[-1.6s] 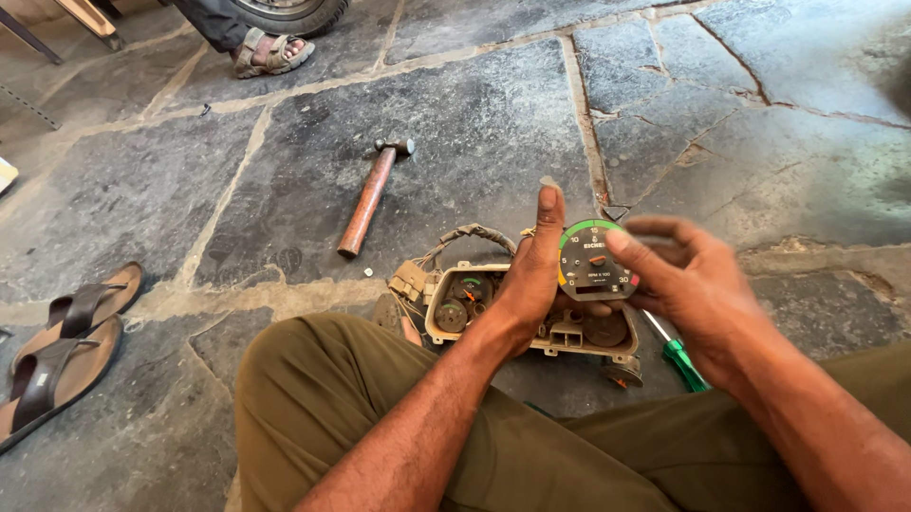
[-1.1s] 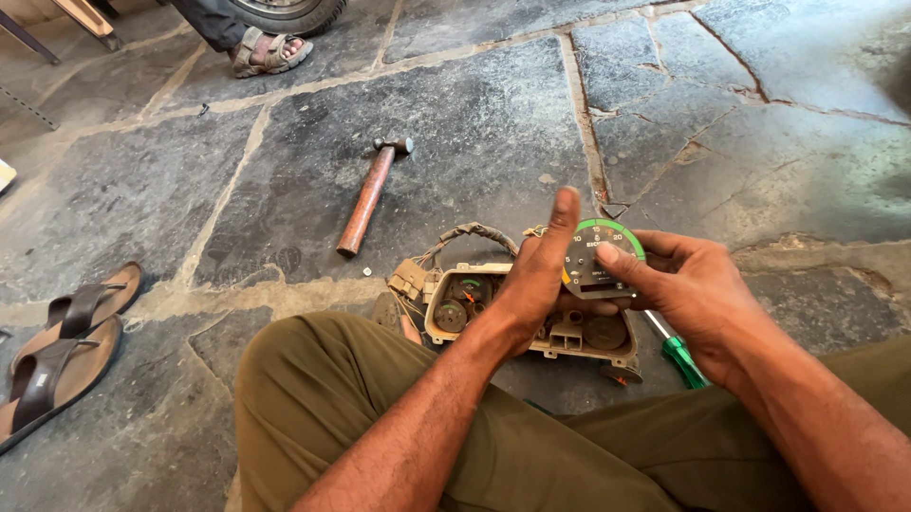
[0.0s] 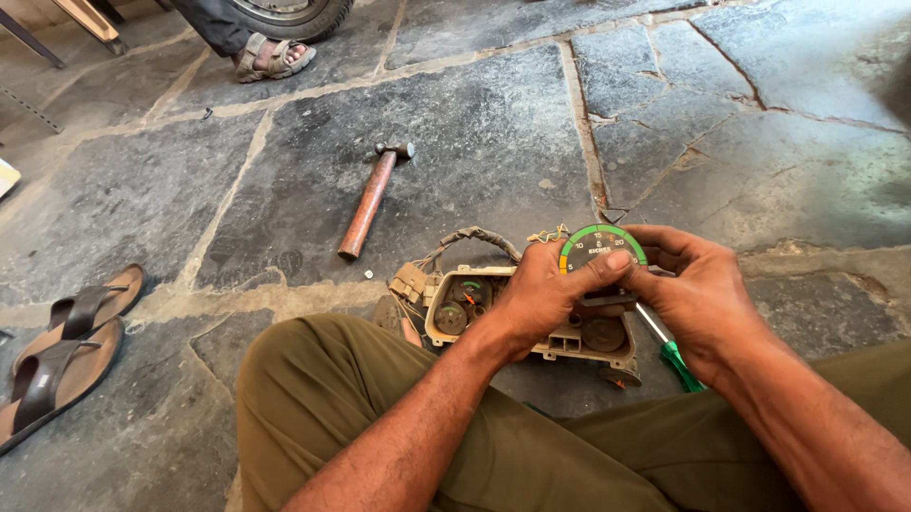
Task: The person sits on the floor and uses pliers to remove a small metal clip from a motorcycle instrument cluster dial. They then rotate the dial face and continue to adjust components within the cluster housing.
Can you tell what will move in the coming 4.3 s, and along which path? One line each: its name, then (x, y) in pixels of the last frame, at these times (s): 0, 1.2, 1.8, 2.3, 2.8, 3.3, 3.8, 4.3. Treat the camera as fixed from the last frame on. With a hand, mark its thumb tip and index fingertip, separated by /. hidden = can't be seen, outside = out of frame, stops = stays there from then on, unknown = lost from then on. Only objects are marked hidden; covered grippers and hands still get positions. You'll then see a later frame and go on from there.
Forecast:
round gauge dial with green rim: (602, 260) (600, 261) (604, 245) (609, 238) (614, 237) (616, 237) (617, 239) (601, 251)
left hand: (619, 258)/(627, 264) (607, 239)/(624, 257) (577, 253)/(617, 243) (588, 236)/(619, 238) (593, 233)/(619, 237) (594, 232)/(619, 240) (591, 235)/(617, 242) (567, 211)/(615, 235)
right hand: (615, 264)/(615, 238) (619, 251)/(613, 242) (628, 248)/(613, 231) (632, 245)/(621, 230) (636, 241)/(627, 230) (640, 241)/(628, 234) (638, 243)/(628, 235) (622, 254)/(617, 237)

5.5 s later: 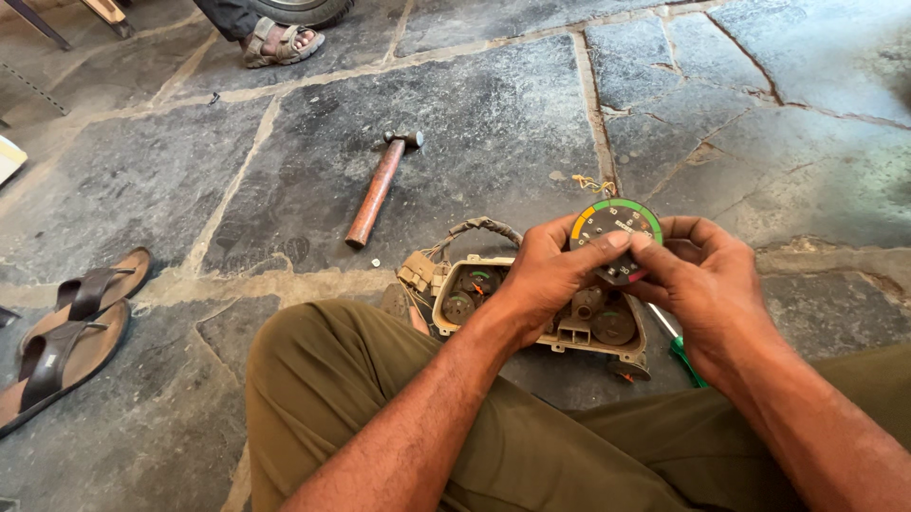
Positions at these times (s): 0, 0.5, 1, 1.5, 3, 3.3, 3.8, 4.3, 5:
round gauge dial with green rim: (616, 242) (621, 248) (621, 247) (622, 244) (549, 220) (538, 222) (529, 225) (526, 224) (537, 220)
metal pliers: (680, 307) (680, 307) (680, 307) (680, 307) (680, 307) (680, 307) (644, 289) (588, 288) hidden
left hand: (621, 236)/(629, 229) (626, 247)/(632, 236) (626, 245)/(632, 231) (622, 239)/(629, 229) (497, 187)/(560, 181) (495, 193)/(546, 182) (472, 191)/(536, 176) (492, 190)/(521, 182) (513, 189)/(539, 177)
right hand: (640, 235)/(645, 231) (617, 247)/(613, 237) (618, 249)/(614, 238) (623, 244)/(618, 229) (707, 329)/(703, 294) (697, 334)/(712, 291) (653, 290)/(660, 293) (693, 268)/(697, 235) (653, 324)/(645, 269)

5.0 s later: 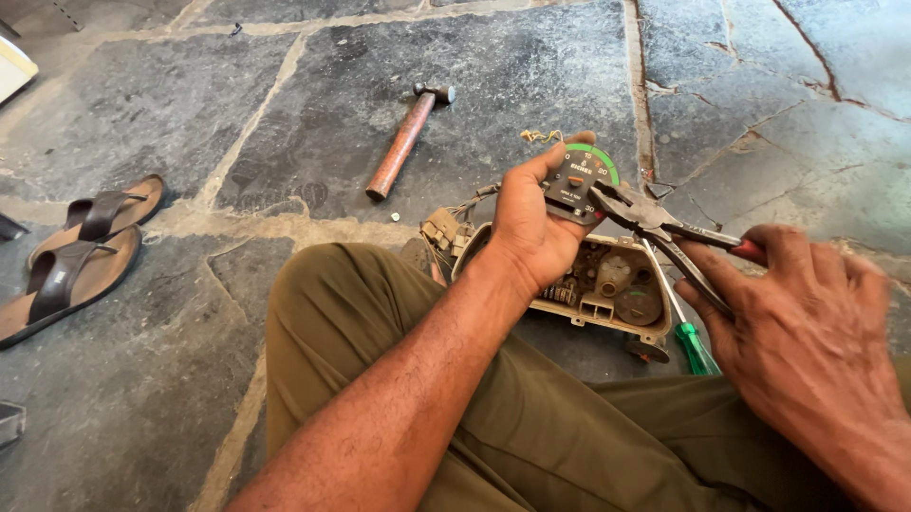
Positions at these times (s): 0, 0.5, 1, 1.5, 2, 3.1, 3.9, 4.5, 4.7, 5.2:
round gauge dial with green rim: (579, 182) (580, 175) (587, 182) (580, 184) (586, 172) (592, 171) (578, 180) (563, 185) (568, 180) (595, 155)
metal pliers: (669, 235) (672, 234) (672, 241) (659, 242) (678, 231) (684, 236) (691, 232) (683, 235) (675, 238) (673, 233)
left hand: (559, 147)/(588, 137) (606, 178)/(600, 135) (598, 159)/(603, 142) (541, 118)/(591, 149) (621, 167)/(607, 139) (620, 179)/(612, 135) (544, 141)/(579, 126) (501, 146)/(567, 144) (538, 157)/(568, 141) (561, 159)/(576, 154)
right hand: (692, 296)/(691, 239) (698, 296)/(696, 242) (697, 308)/(719, 285) (708, 309)/(707, 269) (697, 292)/(707, 244) (719, 301)/(715, 261) (694, 283)/(706, 292) (676, 280)/(666, 284) (674, 291)/(674, 293) (680, 297)/(692, 267)

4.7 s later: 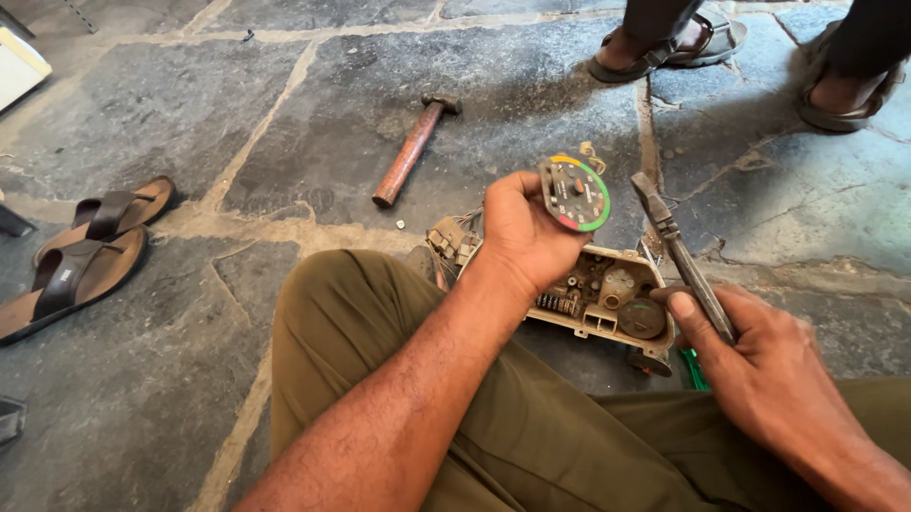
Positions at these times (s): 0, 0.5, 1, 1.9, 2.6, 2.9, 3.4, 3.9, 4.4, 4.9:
round gauge dial with green rim: (574, 193) (601, 169) (620, 159) (617, 163) (630, 167) (632, 165) (635, 161) (627, 189) (617, 213) (631, 220)
metal pliers: (679, 252) (677, 247) (683, 245) (699, 234) (710, 231) (711, 231) (714, 231) (715, 256) (723, 288) (722, 303)
left hand: (545, 171)/(574, 155) (567, 173)/(582, 169) (592, 157)/(609, 146) (599, 186)/(613, 155) (612, 188)/(627, 153) (613, 189)/(629, 152) (613, 187)/(630, 155) (605, 205)/(623, 177) (596, 229)/(617, 201) (609, 237)/(632, 212)
right hand: (678, 304)/(678, 306) (684, 311)/(696, 281) (691, 304)/(702, 273) (707, 294)/(724, 259) (712, 290)/(729, 256) (713, 294)/(731, 261) (725, 295)/(739, 271) (729, 325)/(743, 289) (739, 361)/(755, 313) (740, 379)/(759, 329)

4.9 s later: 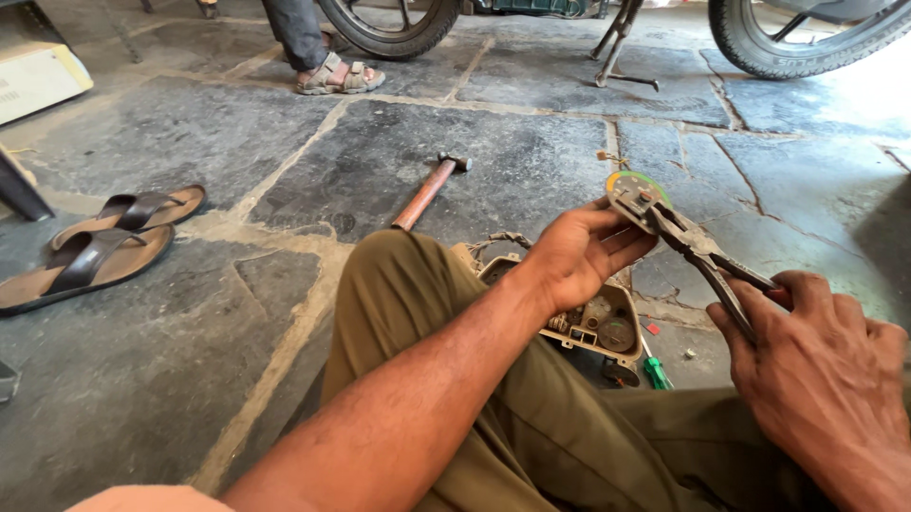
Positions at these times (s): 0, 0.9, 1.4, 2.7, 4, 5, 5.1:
round gauge dial with green rim: (638, 202) (644, 199) (651, 198) (627, 187) (632, 233) (612, 216) (608, 216)
metal pliers: (709, 262) (724, 254) (720, 248) (747, 255) (739, 264) (696, 265) (691, 265)
left hand: (618, 214)/(639, 196) (623, 211)/(646, 201) (630, 210)/(651, 191) (598, 181)/(631, 173) (627, 211)/(636, 221) (601, 182)/(621, 197) (603, 178)/(623, 196)
right hand: (719, 320)/(736, 285) (728, 304)/(745, 272) (728, 300)/(741, 273) (737, 304)/(758, 285) (733, 311)/(751, 291) (700, 313)/(715, 275) (695, 313)/(710, 274)

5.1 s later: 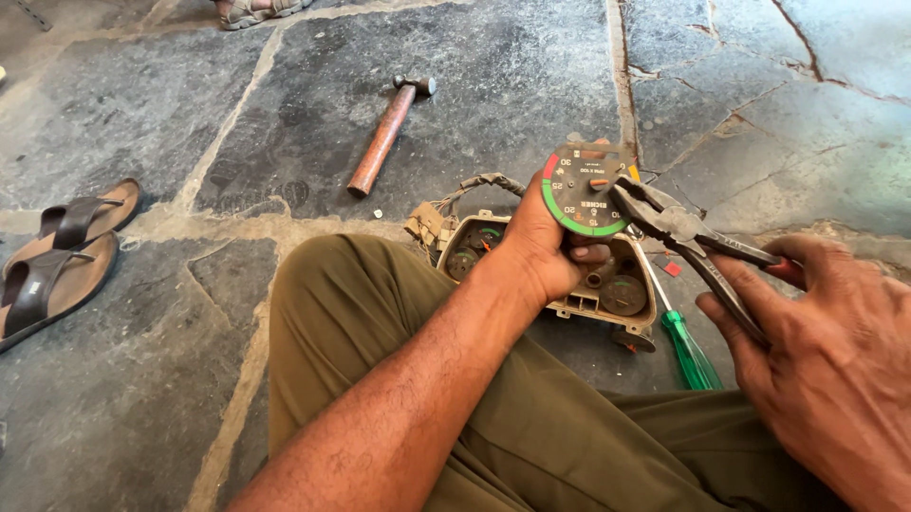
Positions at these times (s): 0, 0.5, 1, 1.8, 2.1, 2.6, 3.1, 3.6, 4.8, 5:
round gauge dial with green rim: (589, 189) (592, 189) (586, 181) (592, 153) (592, 172) (598, 175) (586, 157) (579, 147) (648, 221) (685, 243)
metal pliers: (696, 243) (691, 244) (690, 230) (727, 198) (717, 203) (696, 220) (758, 189) (758, 194) (742, 239) (743, 247)
left hand: (577, 143)/(603, 163) (579, 151)/(591, 171) (578, 143)/(593, 168) (575, 134)/(597, 150) (539, 126)/(603, 144) (564, 150)/(606, 157) (534, 120)/(602, 123) (526, 115)/(603, 113) (648, 147)/(659, 203) (649, 139)/(635, 176)
right hand: (706, 305)/(721, 253) (702, 309)/(718, 263) (706, 286)/(721, 251) (740, 248)/(761, 223) (729, 264)/(748, 245) (713, 275)/(731, 248) (751, 238)/(772, 255) (753, 245)/(770, 256) (741, 276)/(781, 296) (743, 287)/(776, 283)

